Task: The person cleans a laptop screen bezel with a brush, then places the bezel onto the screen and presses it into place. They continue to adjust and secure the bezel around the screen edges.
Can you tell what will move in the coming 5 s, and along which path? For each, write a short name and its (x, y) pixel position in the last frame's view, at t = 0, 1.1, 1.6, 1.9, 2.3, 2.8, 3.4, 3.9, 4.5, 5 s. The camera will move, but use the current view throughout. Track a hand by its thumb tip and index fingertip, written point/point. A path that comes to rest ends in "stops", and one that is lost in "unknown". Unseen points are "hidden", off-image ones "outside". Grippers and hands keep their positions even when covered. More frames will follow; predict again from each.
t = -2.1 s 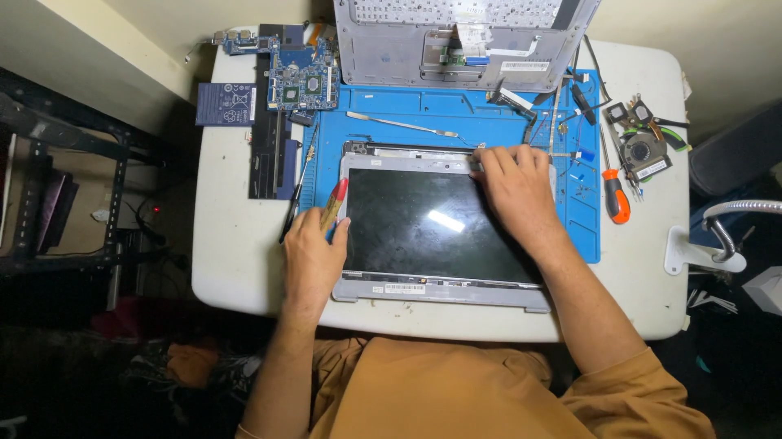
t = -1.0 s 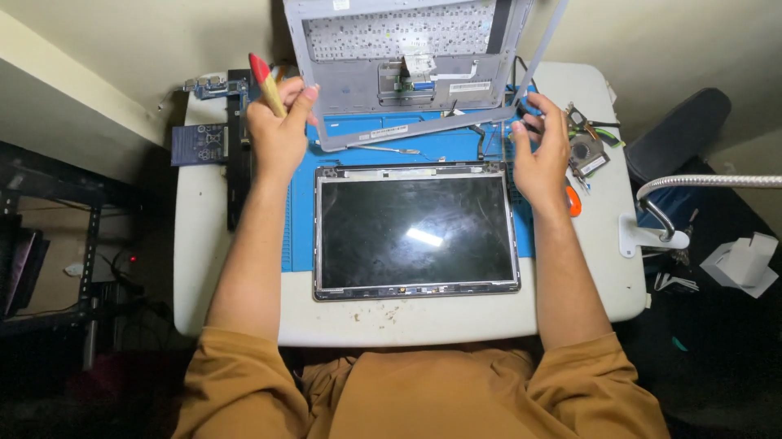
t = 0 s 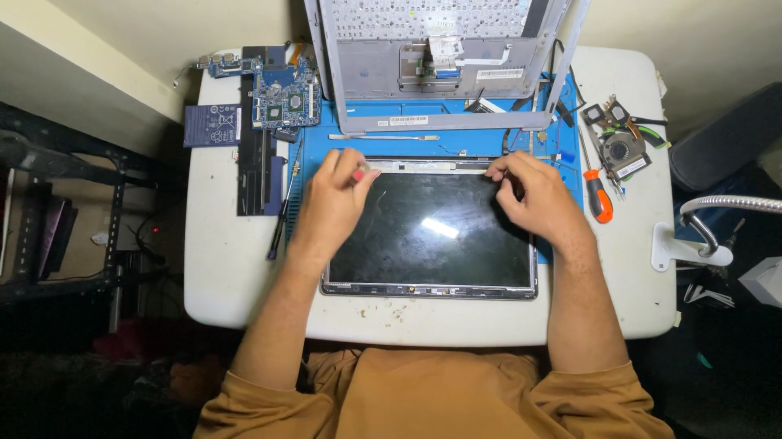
wooden brush with red tip: (360, 174) (502, 208) (536, 269) (548, 321) (402, 251) (280, 238) (293, 157) (291, 150) (318, 194) (333, 230)
left hand: (374, 173)/(361, 171) (517, 208)/(524, 192) (539, 295)/(541, 285) (544, 331)/(536, 326) (418, 256)/(410, 259) (302, 232)/(289, 241) (307, 151)/(294, 165) (303, 145)/(293, 158) (339, 194)/(327, 200) (357, 225)/(347, 234)
right hand: (504, 180)/(493, 177) (554, 157)/(559, 157) (547, 159)/(556, 160) (546, 163)/(550, 165) (489, 212)/(506, 197) (475, 230)/(491, 210) stops

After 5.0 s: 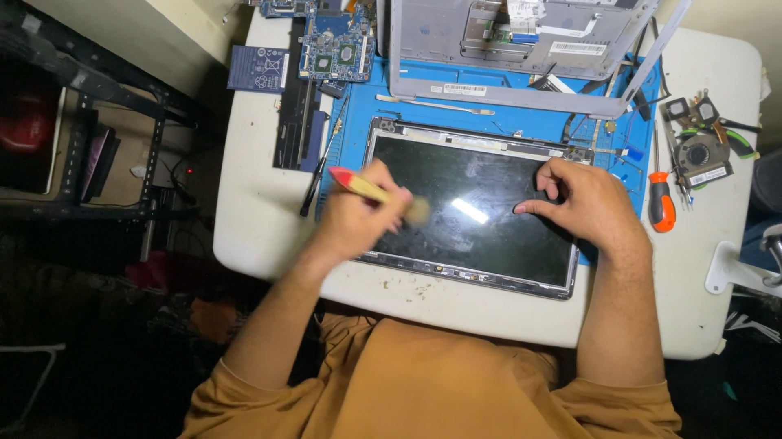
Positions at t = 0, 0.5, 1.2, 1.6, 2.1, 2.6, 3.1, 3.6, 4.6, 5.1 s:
wooden brush with red tip: (381, 196) (402, 240) (356, 107) (341, 96) (360, 108) (519, 167) (627, 145) (624, 164) (454, 237) (352, 168)
left hand: (408, 194)/(395, 202) (419, 255)/(410, 252) (381, 110)/(369, 118) (353, 95)/(342, 115) (378, 114)/(366, 118) (534, 182)/(521, 179) (599, 159)/(596, 150) (626, 186)/(612, 181) (475, 241)/(447, 252) (365, 171)/(351, 180)
right hand: (525, 212)/(546, 195) (522, 212)/(542, 194) (515, 207)/(552, 195) (514, 208)/(551, 196) (522, 212)/(544, 192) (625, 140)/(618, 175) (660, 156)/(649, 164) (661, 159)/(648, 167) (583, 165)/(590, 152) (576, 157)/(583, 150)

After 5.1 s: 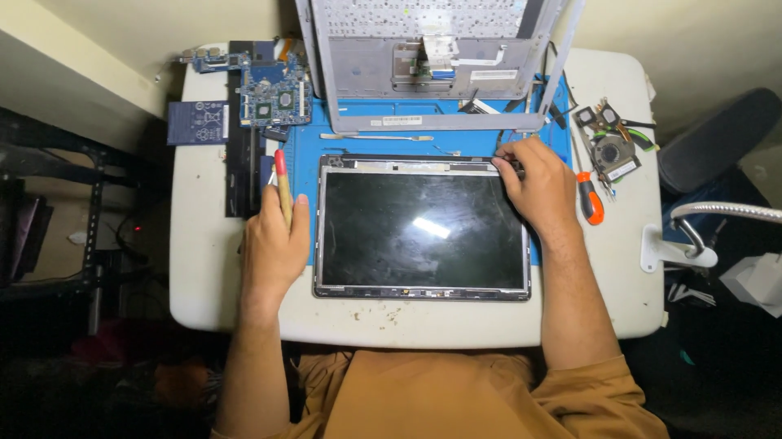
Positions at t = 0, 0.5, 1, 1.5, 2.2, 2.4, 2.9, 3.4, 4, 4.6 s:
gray laptop screen bezel: (440, 44) (440, 44) (440, 44) (439, 36) (464, 38) (476, 127) (431, 278) (426, 262) (426, 263) (424, 257)
wooden brush with red tip: (286, 200) (290, 180) (284, 220) stops
left hand: (301, 201)/(290, 211) (297, 191)/(283, 179) (290, 75)/(283, 64) outside outside (280, 74)/(316, 89) (355, 399)/(375, 355) (363, 338)/(377, 331) (337, 292)/(324, 269) (312, 272)/(314, 254)
right hand: (496, 162)/(500, 155) (511, 149)/(520, 142) (528, 142)/(530, 139) (533, 140)/(538, 139) (589, 128)/(597, 121) (600, 127)/(569, 131) (538, 231)/(544, 198) (519, 218)/(533, 197) (520, 215)/(531, 198) (522, 210)/(533, 194)

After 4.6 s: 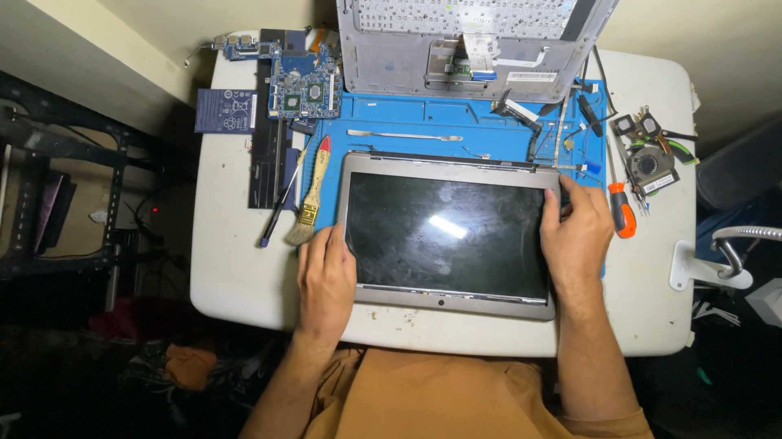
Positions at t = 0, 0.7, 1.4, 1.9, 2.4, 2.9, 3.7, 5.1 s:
gray laptop screen bezel: (447, 235) (442, 254) (441, 254) (439, 252) (440, 250) (445, 246) (449, 240) (442, 241)
left hand: (339, 240)/(342, 222) (338, 262)/(335, 240) (336, 262)/(335, 240) (334, 263)/(331, 239) (335, 257)/(333, 235) (339, 253)/(339, 231) (343, 248)/(344, 228) (351, 199)/(353, 174)
right hand: (551, 192)/(564, 175) (399, 214)/(411, 172) (374, 214)/(379, 167) (374, 209)/(379, 165) (373, 220)/(381, 168) (494, 211)/(515, 173) (556, 212)/(555, 194) (531, 199)/(536, 180)

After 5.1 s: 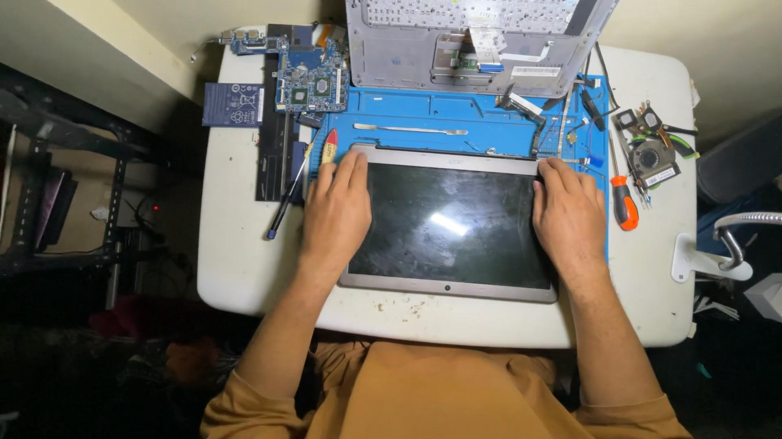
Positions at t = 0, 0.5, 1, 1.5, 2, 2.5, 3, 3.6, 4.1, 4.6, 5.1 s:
left hand: (361, 182)/(363, 156) (359, 170)/(364, 149) (359, 160)/(361, 142) (361, 157)/(366, 141) (368, 161)/(369, 143) (357, 165)/(369, 147) (355, 164)/(367, 147) (354, 219)/(339, 202) (340, 230)/(333, 218) (317, 228)/(324, 211) (322, 217)/(323, 212)
right hand: (537, 183)/(541, 165) (534, 184)/(540, 167) (537, 181)/(542, 165) (538, 180)/(543, 164) (540, 181)/(544, 162) (554, 182)/(548, 163) (550, 181)/(541, 171) (552, 217)/(567, 202) (550, 230)/(563, 225) (574, 215)/(562, 213) (615, 153)/(619, 140)

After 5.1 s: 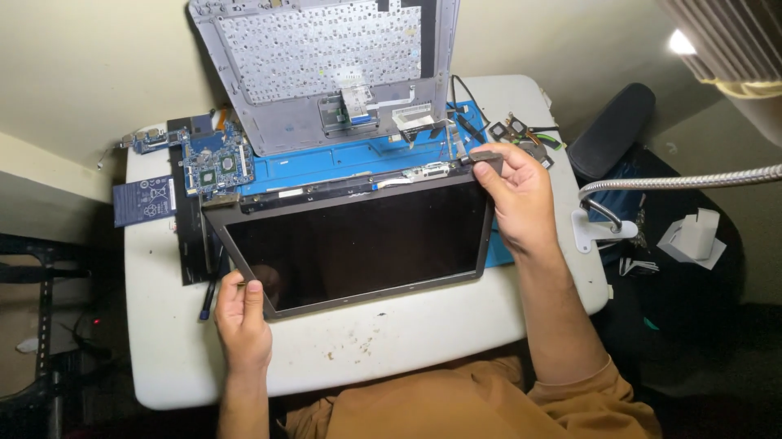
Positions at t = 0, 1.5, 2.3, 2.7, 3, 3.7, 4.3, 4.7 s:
gray laptop screen bezel: (360, 248) (361, 244) (364, 243) (363, 244) (366, 245) (371, 245) (379, 240) (378, 233)
laptop screen assembly: (360, 246) (349, 247) (357, 244) (356, 245) (356, 248) (362, 247) (372, 241) (371, 234)
left hand: (255, 283)/(255, 278) (265, 235)/(232, 236) (280, 227)/(233, 233) (276, 227)/(234, 231) (213, 248)/(218, 234) (241, 267)/(239, 255) (253, 280)/(253, 268) (258, 277)/(251, 295)
right hand: (476, 165)/(476, 154) (484, 174)/(496, 166) (457, 188)/(489, 163) (447, 186)/(485, 173) (498, 189)/(501, 178) (497, 211)/(499, 198) (481, 227)/(487, 206) (469, 233)/(475, 229)

